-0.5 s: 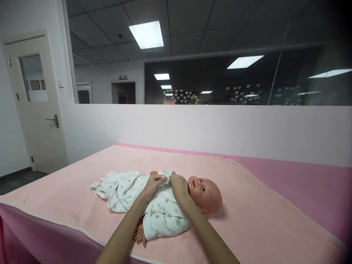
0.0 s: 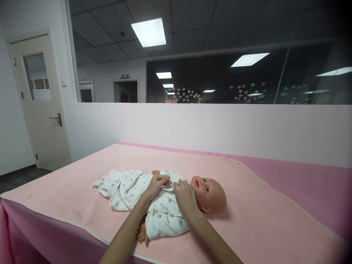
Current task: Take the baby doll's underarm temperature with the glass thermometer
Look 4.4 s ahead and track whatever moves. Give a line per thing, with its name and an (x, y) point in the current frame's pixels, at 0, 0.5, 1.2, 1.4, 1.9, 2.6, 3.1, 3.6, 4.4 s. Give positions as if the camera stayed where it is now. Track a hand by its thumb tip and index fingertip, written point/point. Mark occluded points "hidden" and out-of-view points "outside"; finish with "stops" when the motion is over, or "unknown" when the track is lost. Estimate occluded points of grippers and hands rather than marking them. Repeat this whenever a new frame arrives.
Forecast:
left hand: (170, 175)/(172, 185) (175, 183)/(178, 190) (167, 162)/(167, 160) (175, 171)/(174, 171) (176, 176)/(170, 180) (175, 177)/(172, 177) stops
right hand: (180, 189)/(176, 190) (187, 205)/(180, 206) (187, 202)/(175, 189) (186, 204)/(176, 194) (186, 198)/(182, 193) (216, 175)/(210, 177) (217, 175)/(212, 171) (214, 176)/(208, 175) (214, 176)/(209, 172)

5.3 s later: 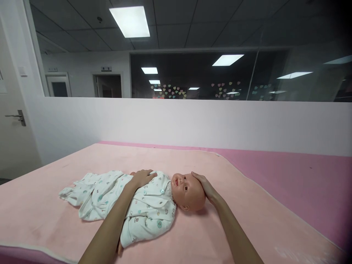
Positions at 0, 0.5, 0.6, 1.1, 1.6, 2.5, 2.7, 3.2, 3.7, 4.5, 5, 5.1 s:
glass thermometer with blue tip: hidden hidden hidden hidden hidden (162, 169) (160, 170) (159, 175) (158, 176) (158, 176) (199, 199) (222, 221)
left hand: (157, 174)/(155, 174) (156, 174)/(156, 174) (156, 174)/(155, 174) (158, 178)/(161, 175) (153, 169)/(154, 175) (148, 170)/(152, 166) (146, 171)/(148, 168) (144, 175)/(145, 175) (143, 175)/(142, 178) (146, 170)/(142, 181) (159, 182)/(162, 181) (163, 188)/(166, 183)
right hand: (192, 172)/(186, 179) (193, 170)/(188, 170) (192, 172)/(187, 177) (194, 168)/(188, 171) (169, 182)/(171, 191) (179, 165)/(179, 176) (175, 170)/(176, 181) (174, 172)/(176, 184) (173, 173)/(176, 185) (172, 173)/(177, 187) (217, 206)/(215, 215) (236, 226)/(232, 232)

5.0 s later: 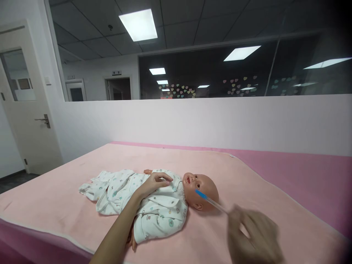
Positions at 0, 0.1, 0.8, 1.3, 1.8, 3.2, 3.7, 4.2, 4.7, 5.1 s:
glass thermometer with blue tip: (212, 202) (239, 227) (224, 233) stops
left hand: (169, 182)/(172, 181) (174, 189)/(177, 184) (172, 184)/(175, 181) (170, 183)/(175, 179) (171, 189)/(175, 182) (170, 189)/(175, 180) (171, 188)/(176, 179) (170, 186)/(175, 178) (167, 183)/(172, 176) (157, 184)/(160, 184)
right hand: (232, 210)/(231, 220) (256, 234)/(252, 240) (188, 206)/(184, 207) (176, 184)/(172, 189) (174, 186)/(169, 185) (174, 186)/(168, 185) (173, 187)/(168, 183) (172, 186)/(167, 183) (172, 188)/(168, 184) (168, 190)/(163, 183)

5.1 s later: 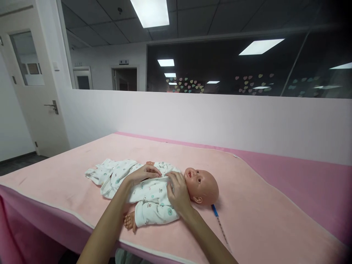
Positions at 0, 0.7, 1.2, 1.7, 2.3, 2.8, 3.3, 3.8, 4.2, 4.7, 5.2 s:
left hand: (160, 176)/(162, 176) (158, 183)/(161, 174) (157, 182)/(161, 167) (157, 184)/(162, 169) (157, 176)/(159, 172) (152, 178)/(154, 178) (144, 186)/(146, 182) (145, 184)/(147, 182) (145, 182)/(146, 181) (144, 186)/(143, 184) (146, 178)/(147, 179)
right hand: (170, 182)/(165, 176) (163, 176)/(162, 179) (162, 176)/(161, 178) (161, 177)/(162, 179) (160, 180)/(160, 180) (164, 176)/(163, 180) (164, 176)/(164, 179) (164, 176)/(164, 179) (165, 176)/(164, 180) stops

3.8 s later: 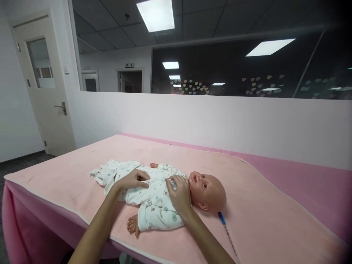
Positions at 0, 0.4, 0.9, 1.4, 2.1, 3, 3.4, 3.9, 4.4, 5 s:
glass thermometer with blue tip: (228, 235) (228, 235) (228, 235) (228, 235) (228, 235) (249, 226) (259, 221) (168, 162) (172, 166) (173, 169)
left hand: (149, 187)/(151, 184) (149, 184)/(150, 183) (147, 189)/(147, 187) (150, 180)/(150, 181) (150, 187)/(150, 183) (161, 157)/(158, 160) (170, 164)/(171, 163) (158, 156)/(162, 156) (157, 160)/(164, 163) (158, 169)/(166, 166)

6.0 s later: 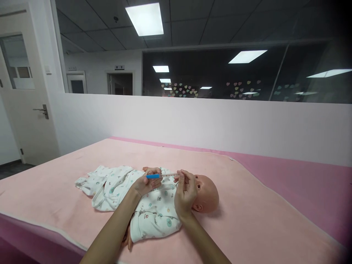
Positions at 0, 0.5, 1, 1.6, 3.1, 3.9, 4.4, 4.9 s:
left hand: (147, 180)/(159, 174) (145, 181)/(158, 175) (139, 173)/(152, 173) (142, 170)/(153, 173) (150, 173)/(157, 174) (151, 173)/(157, 174) (146, 162)/(162, 170) (136, 167)/(163, 176)

